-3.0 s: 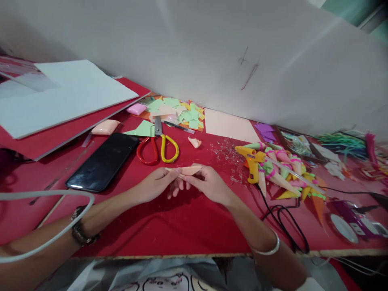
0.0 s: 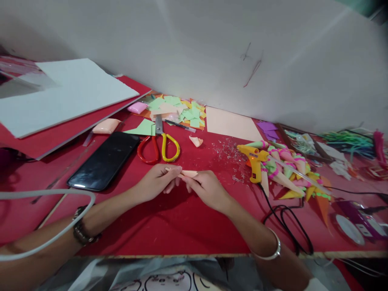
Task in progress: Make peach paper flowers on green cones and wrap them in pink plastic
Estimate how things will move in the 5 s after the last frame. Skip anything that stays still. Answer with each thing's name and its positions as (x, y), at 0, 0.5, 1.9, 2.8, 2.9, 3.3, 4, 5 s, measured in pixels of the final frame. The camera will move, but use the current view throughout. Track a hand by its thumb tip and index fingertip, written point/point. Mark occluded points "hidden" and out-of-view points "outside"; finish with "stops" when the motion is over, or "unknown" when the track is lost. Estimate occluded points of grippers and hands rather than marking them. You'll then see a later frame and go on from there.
curled peach paper petals: (189, 174) (183, 181) (181, 178) (181, 182) (179, 179) (181, 179) (172, 166) (181, 175)
thin wooden stick: hidden (230, 191) (237, 177) (237, 176) (233, 175) (241, 178) (210, 131) (212, 142)
left hand: (182, 167)/(178, 186) (182, 167)/(174, 188) (182, 169)/(164, 187) (180, 182)/(171, 197) (179, 181)/(170, 186) (179, 176)/(165, 196) (165, 169)/(164, 169) (170, 164)/(183, 161)
right hand: (183, 177)/(180, 186) (188, 182)/(180, 172) (193, 180)/(184, 171) (189, 180)/(187, 175) (185, 180)/(190, 179) (189, 181)/(189, 174) (214, 139)/(210, 131) (188, 175)/(185, 168)

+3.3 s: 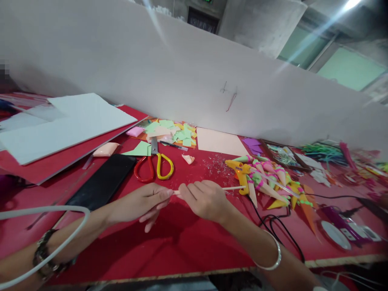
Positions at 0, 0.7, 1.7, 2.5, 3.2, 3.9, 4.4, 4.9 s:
curled peach paper petals: (175, 192) (166, 182) (176, 190) (181, 179) (180, 178) (182, 178) (179, 179) (179, 187)
thin wooden stick: (224, 188) (200, 149) (202, 159) stops
left hand: (173, 191)/(160, 211) (161, 186)/(160, 187) (165, 182)/(177, 178) (180, 187)/(181, 188) (178, 186)/(178, 187) (171, 182)/(173, 184) stops
right hand: (182, 195)/(182, 189) (204, 157)/(200, 150) (181, 190)/(179, 184) (186, 182)/(179, 176) (185, 187)/(181, 175) (194, 180)/(192, 182) (197, 175)/(192, 179) (195, 183)/(186, 172)

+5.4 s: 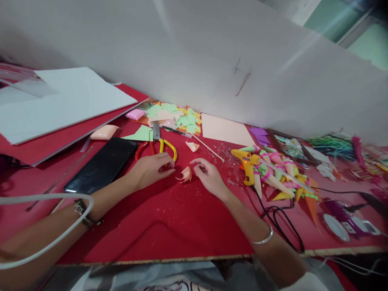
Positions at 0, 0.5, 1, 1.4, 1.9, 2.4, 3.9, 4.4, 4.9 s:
curled peach paper petals: (193, 146) (191, 146) (186, 143) (186, 140) (183, 147) (187, 162) (204, 163) (200, 165) (197, 171)
left hand: (174, 170)/(172, 169) (171, 164)/(171, 165) (172, 165)/(172, 167) (173, 165)/(173, 168) (176, 165)/(176, 166) (179, 169)/(176, 176) (179, 176)/(177, 172) (175, 174)/(179, 177) (173, 177)/(173, 178)
right hand: (196, 168)/(190, 164) (196, 146)/(197, 148) (196, 143)/(194, 144) (190, 145)/(187, 146) (189, 153)/(186, 154) (192, 180)/(186, 178) (211, 160)/(211, 162) (207, 162)/(206, 164) (203, 168)/(202, 169)

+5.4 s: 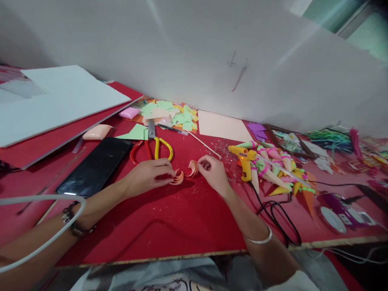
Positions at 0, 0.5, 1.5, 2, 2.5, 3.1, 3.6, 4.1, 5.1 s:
yellow hot glue gun: (244, 158) (244, 158) (244, 156) (237, 149) (213, 165) (211, 166) (210, 166) stops
left hand: (172, 179)/(174, 178) (173, 179)/(174, 178) (174, 176)/(175, 178) (165, 170)/(172, 172) (164, 170)/(171, 172) (165, 170)/(171, 172) stops
right hand: (200, 165)/(198, 166) (220, 158)/(217, 158) (245, 166)/(249, 166) (227, 158)/(237, 153) (212, 175)/(217, 177) (212, 176)/(215, 178) (213, 176)/(214, 175) (212, 176)/(213, 176) (211, 174)/(211, 173)

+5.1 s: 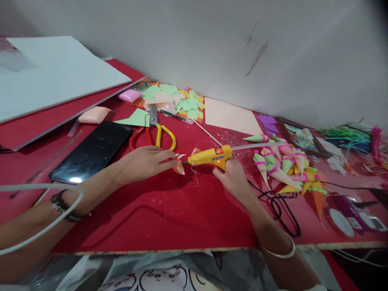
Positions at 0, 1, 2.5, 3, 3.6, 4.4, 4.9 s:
yellow hot glue gun: (213, 157) (211, 156) (251, 149) stops
right hand: (217, 167)/(216, 166) (216, 166)/(214, 163) (260, 163)/(261, 165) (207, 145)/(202, 142) (200, 150)/(196, 148) (196, 158)/(200, 161) (193, 167)/(196, 170)

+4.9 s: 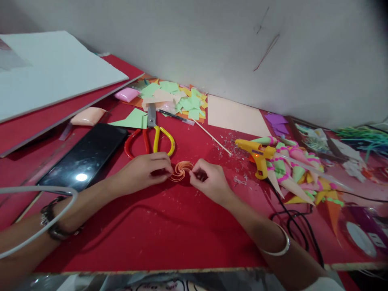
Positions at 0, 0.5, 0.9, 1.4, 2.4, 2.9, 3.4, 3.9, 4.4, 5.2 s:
curled peach paper petals: (178, 174) (175, 175) (176, 175) (178, 181) (177, 184) (177, 186) (177, 185) (179, 182) (180, 183) (177, 187)
curled peach paper petals: (186, 167) (185, 169) (186, 170) (183, 171) (179, 174) (179, 176) (179, 177) (181, 173) (180, 173) (179, 178)
right hand: (192, 175)/(195, 178) (192, 179)/(195, 181) (197, 167)/(193, 166) (189, 174)/(188, 175) (187, 177)/(184, 180) (187, 177)/(182, 181) (186, 180)/(180, 183) (190, 177)/(186, 178) (189, 177)/(183, 178) (184, 182)/(179, 182)

